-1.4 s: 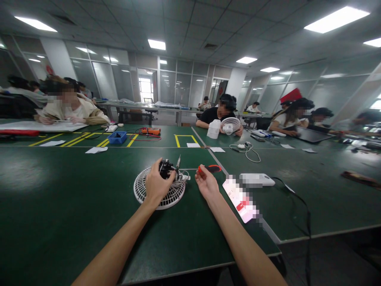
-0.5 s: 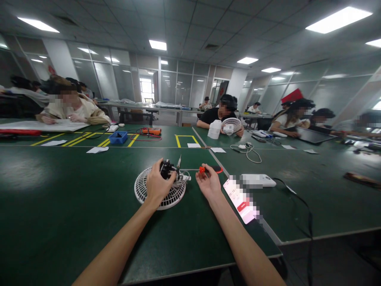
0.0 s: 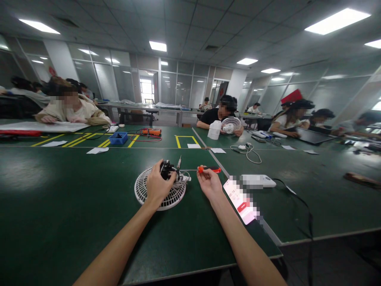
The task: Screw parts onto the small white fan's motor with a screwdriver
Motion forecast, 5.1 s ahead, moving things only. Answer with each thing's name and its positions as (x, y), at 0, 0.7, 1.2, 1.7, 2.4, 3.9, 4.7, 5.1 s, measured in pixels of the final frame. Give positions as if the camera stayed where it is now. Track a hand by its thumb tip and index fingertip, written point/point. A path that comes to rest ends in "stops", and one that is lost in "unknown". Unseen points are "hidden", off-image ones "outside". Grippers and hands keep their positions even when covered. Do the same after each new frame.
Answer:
right hand: (202, 171)/(207, 167) (204, 168)/(209, 167) (205, 165)/(210, 166) (207, 165)/(210, 168) (207, 163)/(210, 168) (205, 168)/(210, 168) (204, 164)/(206, 169) (206, 164)/(207, 169)

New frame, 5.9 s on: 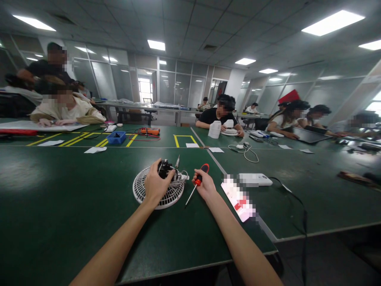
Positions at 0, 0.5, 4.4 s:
white fan grille with black motor: (159, 185) (159, 185) (60, 198)
left hand: (172, 170)/(161, 159) (172, 170)/(161, 159) (108, 164)/(103, 171)
right hand: (194, 169)/(200, 171) (191, 174)/(199, 169) (184, 183)/(186, 177)

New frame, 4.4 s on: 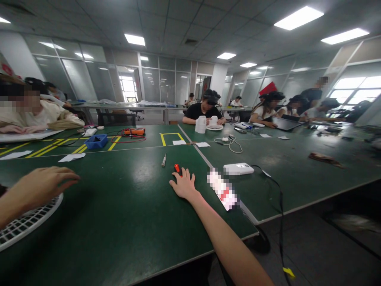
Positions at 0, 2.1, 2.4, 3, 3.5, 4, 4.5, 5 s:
white fan grille with black motor: (24, 216) hidden (27, 209) (130, 179) (141, 177) stops
right hand: (170, 180)/(172, 174) (150, 198)/(153, 182) (150, 197)/(155, 181) (160, 177)/(156, 168) (161, 183)/(153, 172) (156, 188)/(149, 178) (155, 191)/(148, 180) (164, 177)/(158, 165)

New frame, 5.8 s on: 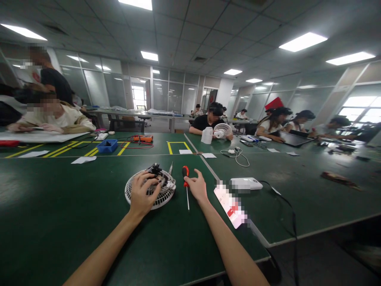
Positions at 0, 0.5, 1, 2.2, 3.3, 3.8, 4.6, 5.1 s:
left hand: (158, 183)/(158, 182) (159, 184)/(158, 184) (160, 184)/(158, 183) (157, 184)/(158, 183) (157, 180)/(147, 166) (157, 178)/(148, 171) stops
right hand: (185, 177)/(192, 170) (192, 173)/(200, 173) (192, 173)/(200, 172) (189, 168)/(196, 171) (195, 173)/(199, 175) stops

